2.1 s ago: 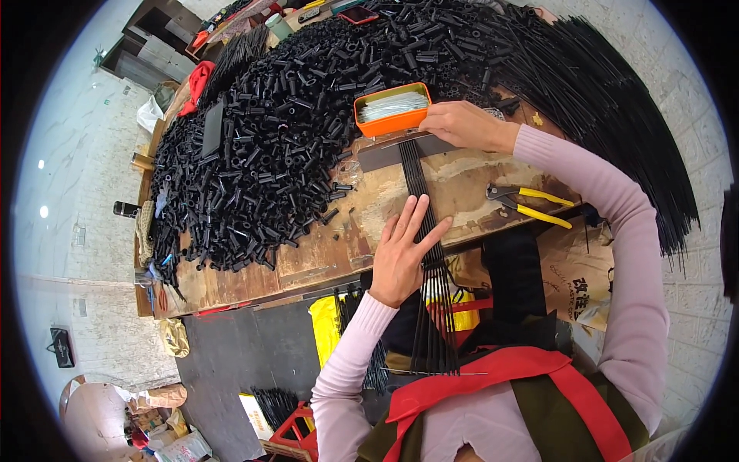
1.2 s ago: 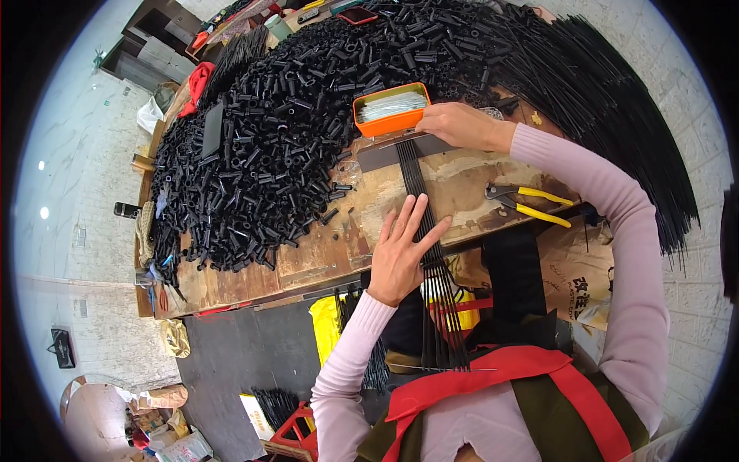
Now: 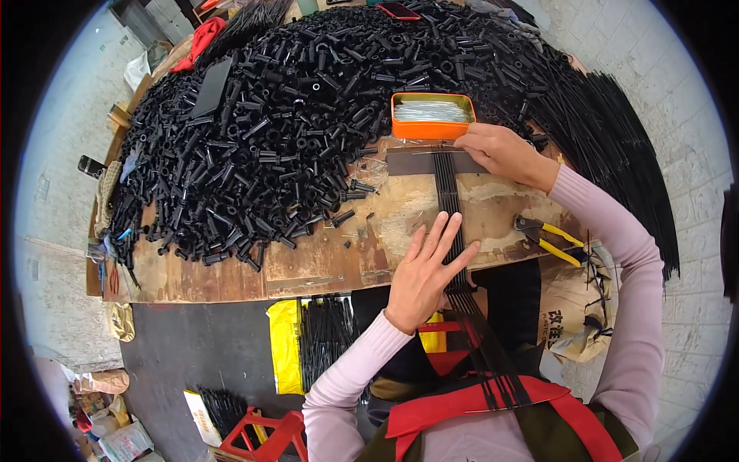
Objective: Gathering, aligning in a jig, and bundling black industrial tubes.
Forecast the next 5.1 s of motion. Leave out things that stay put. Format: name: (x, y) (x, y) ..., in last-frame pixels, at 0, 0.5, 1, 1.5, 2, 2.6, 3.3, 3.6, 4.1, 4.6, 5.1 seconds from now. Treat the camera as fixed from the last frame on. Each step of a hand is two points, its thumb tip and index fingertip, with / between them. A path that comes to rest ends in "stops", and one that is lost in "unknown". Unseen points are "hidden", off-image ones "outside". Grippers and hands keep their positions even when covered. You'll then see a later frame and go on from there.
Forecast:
long silver metal pin: (503, 408) (522, 410) (526, 409) (526, 411) (523, 405) (515, 407) (522, 398) (525, 394) (530, 387) (505, 356) (481, 327)
left hand: (435, 276)/(479, 243) (440, 277)/(479, 243) (442, 281)/(480, 242) (443, 274)/(481, 239) (442, 275)/(481, 239) (440, 274)/(483, 238) (451, 270)/(485, 236) (447, 270)/(484, 237) stops
right hand: (471, 150)/(463, 146) (472, 150)/(464, 144) (475, 152)/(453, 140) (481, 149)/(459, 140) (458, 146)/(455, 142) (458, 147)/(454, 146) (448, 142)/(448, 144) (447, 142)/(445, 144) (445, 143)/(445, 145) (447, 140)/(452, 140) (472, 145)/(468, 139)

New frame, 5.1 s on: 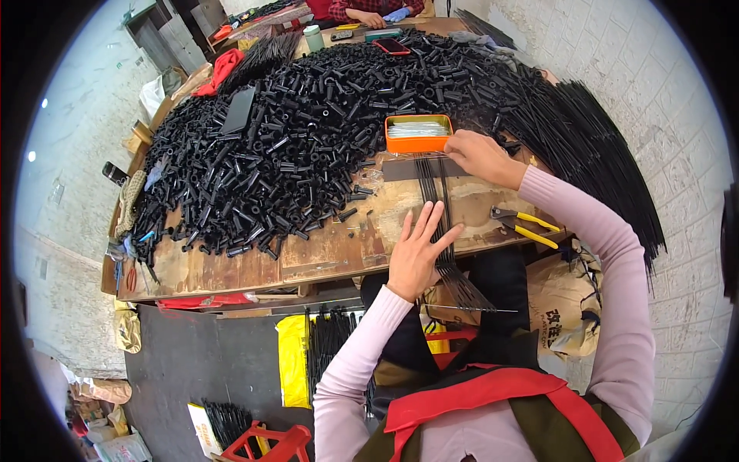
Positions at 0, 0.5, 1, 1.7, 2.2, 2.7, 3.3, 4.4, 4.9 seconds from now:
bundle of thin black rods: (443, 252) (441, 255) (440, 255) (439, 257) (441, 255) (442, 250) (439, 228) (438, 230) (442, 225)
long silver metal pin: (471, 308) (444, 326) (433, 322) (435, 322) (454, 327) (457, 318) (430, 206) (371, 227) (366, 232)
short thin silver wire: (431, 156) (427, 158) (430, 159) (426, 158) (419, 158) (421, 154) (425, 141) hidden hidden
left hand: (435, 258)/(462, 226) (425, 257)/(458, 226) (424, 254)/(457, 226) (425, 254)/(456, 225) (427, 252)/(459, 225) (427, 251)/(464, 222) (437, 162)/(430, 159) (418, 157)/(422, 158) (423, 156)/(427, 160)
right hand: (453, 155)/(450, 151) (449, 156)/(445, 153) (452, 155)/(452, 152) (485, 184)/(484, 180) (432, 151)/(427, 152) (422, 146)/(426, 149) (422, 136)/(426, 135) (516, 244)/(525, 214) (527, 231)/(530, 214)

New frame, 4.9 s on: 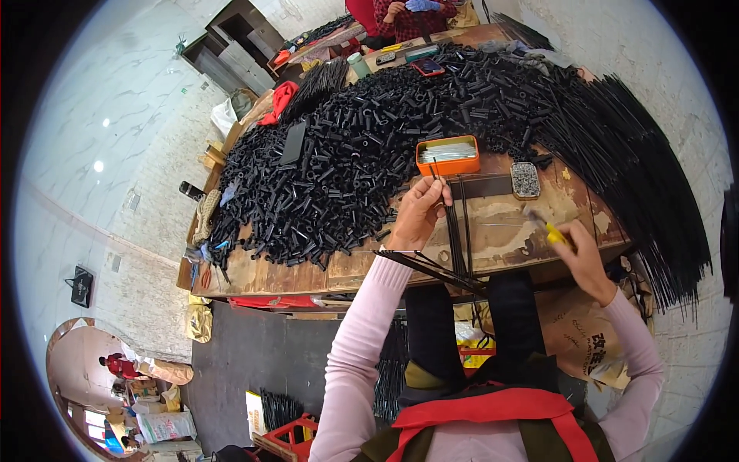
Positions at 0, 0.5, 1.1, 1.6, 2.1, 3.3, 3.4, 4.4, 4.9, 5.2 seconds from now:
yellow-handled cutting pliers: (552, 232) (490, 166) (479, 166) (479, 168) (483, 174) (482, 208) (482, 208) (556, 233) stops
long silver metal pin: (387, 252) (392, 246) (396, 245) (398, 244) (398, 245) (390, 237) (390, 237) (413, 244) (445, 233) (426, 241)
left hand: (437, 182)/(442, 184) (443, 178)/(450, 183) (446, 177)/(451, 183) (446, 178)/(451, 182) (449, 180)/(453, 183) (446, 183)/(450, 184) (446, 183)/(450, 184) (449, 179)/(449, 177) (449, 186)/(451, 180) (432, 283)/(430, 244)
right hand: (552, 249)/(557, 231) (488, 174)/(480, 153) (480, 174)/(469, 153) (477, 175)/(471, 157) (475, 176)/(482, 189) (477, 192)/(462, 209) (476, 192)/(462, 210) (493, 228)/(489, 212) (454, 217)/(459, 223) (456, 216)/(458, 223)

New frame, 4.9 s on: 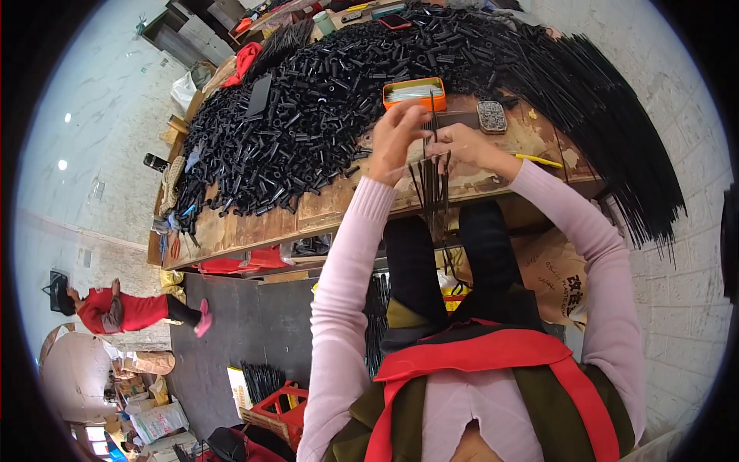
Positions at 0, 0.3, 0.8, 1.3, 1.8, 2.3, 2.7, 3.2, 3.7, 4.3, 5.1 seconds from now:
bundle of thin black rods: (433, 185) (432, 180) (429, 197) (429, 205) (423, 201) (431, 207) (443, 196) (432, 190) stops
long silver metal pin: (418, 162) (399, 170) (396, 166) (382, 169) (373, 175) (384, 183) (393, 191) (404, 200) stops
single thin black rod: hidden hidden hidden hidden hidden hidden hidden hidden hidden (465, 295) (349, 338)
left hand: (420, 116)/(422, 113) (410, 203)/(405, 165) (408, 181)/(408, 177) (407, 168)/(408, 159) (406, 162)/(405, 151) (426, 174)/(412, 149) (371, 249)/(359, 228) (365, 262)/(357, 252) (361, 254)/(352, 245) (469, 303)/(473, 281) (362, 357)/(362, 357)
right hand: (426, 150)/(430, 157) (427, 149)/(430, 157) (416, 144)/(419, 154) (449, 172)/(430, 163) (501, 251)/(496, 239) (489, 260)/(489, 256) (478, 246)/(480, 242) (361, 186)/(359, 178) (366, 227)/(364, 222) (475, 298)/(472, 295) (432, 327)/(428, 323)

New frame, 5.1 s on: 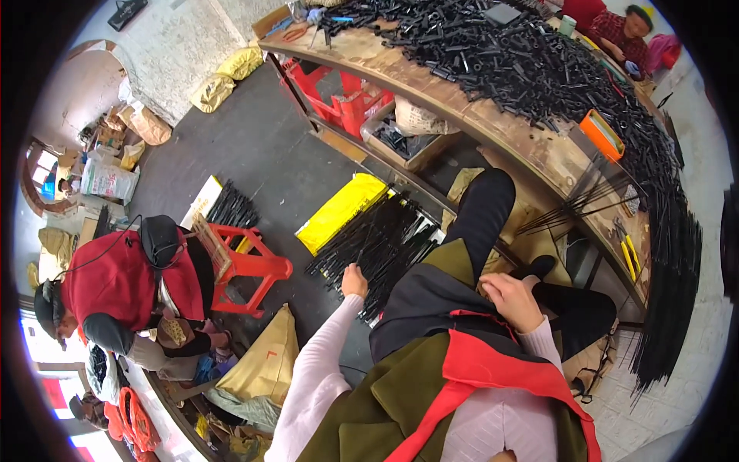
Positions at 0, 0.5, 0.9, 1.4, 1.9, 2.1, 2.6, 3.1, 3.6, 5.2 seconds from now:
bundle of thin black rods: (577, 206) (577, 206) (577, 206) (577, 206) (584, 195) (591, 196) (592, 189) (588, 186) (582, 181) (643, 157)
long silver metal pin: (634, 184) (634, 184) (634, 184) (634, 184) (636, 180) (647, 181) (672, 186) (642, 207) hidden hidden
left hand: (364, 262)/(361, 262) (403, 179)/(405, 173) (441, 244)/(441, 243) (458, 186)/(462, 178) (600, 215)/(608, 169) (612, 222)/(623, 200) (618, 204)/(621, 208) (612, 198)/(615, 204) (613, 193)/(615, 197) (657, 172)/(658, 170)
right hand: (492, 287)/(489, 281) (482, 298)/(487, 296) (498, 296)/(499, 293) (590, 283)/(587, 272) (634, 210)/(650, 183) (630, 199)/(637, 177) (646, 206)/(650, 191) (634, 226)/(635, 221) (563, 199)/(560, 194) (695, 185)/(697, 191)

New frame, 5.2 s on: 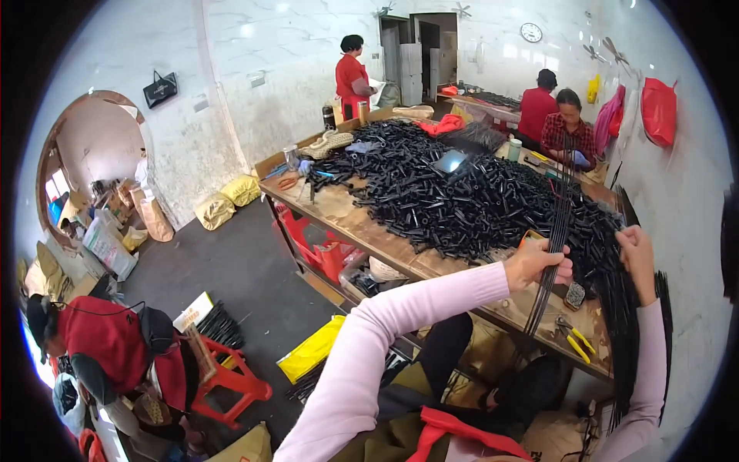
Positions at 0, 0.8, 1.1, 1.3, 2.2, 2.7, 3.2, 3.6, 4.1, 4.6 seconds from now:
bundle of thin black rods: (555, 248) (489, 254) (504, 276) (514, 285) (504, 304) (511, 294) (522, 290) (522, 285) (518, 290) (519, 291)
long silver metal pin: hidden hidden hidden hidden hidden hidden (527, 303) (538, 271) (531, 269) (532, 271)
left hand: (561, 257)/(565, 254) (501, 253)/(505, 249) (506, 277)/(518, 283) (514, 283)/(527, 294) (495, 257)/(501, 253) (516, 287)/(522, 279) (522, 290)/(527, 281) (523, 284)/(529, 271) (528, 276)/(533, 266) (528, 276)/(534, 269)
right hand: (615, 237)/(619, 240) (536, 226)/(531, 231) (528, 231)/(512, 226) (532, 243)/(515, 237) (493, 317)/(487, 312) (490, 319)/(490, 308) (534, 310)/(536, 306) (544, 287)/(547, 285) (550, 288)/(545, 264) (551, 293)/(545, 268)

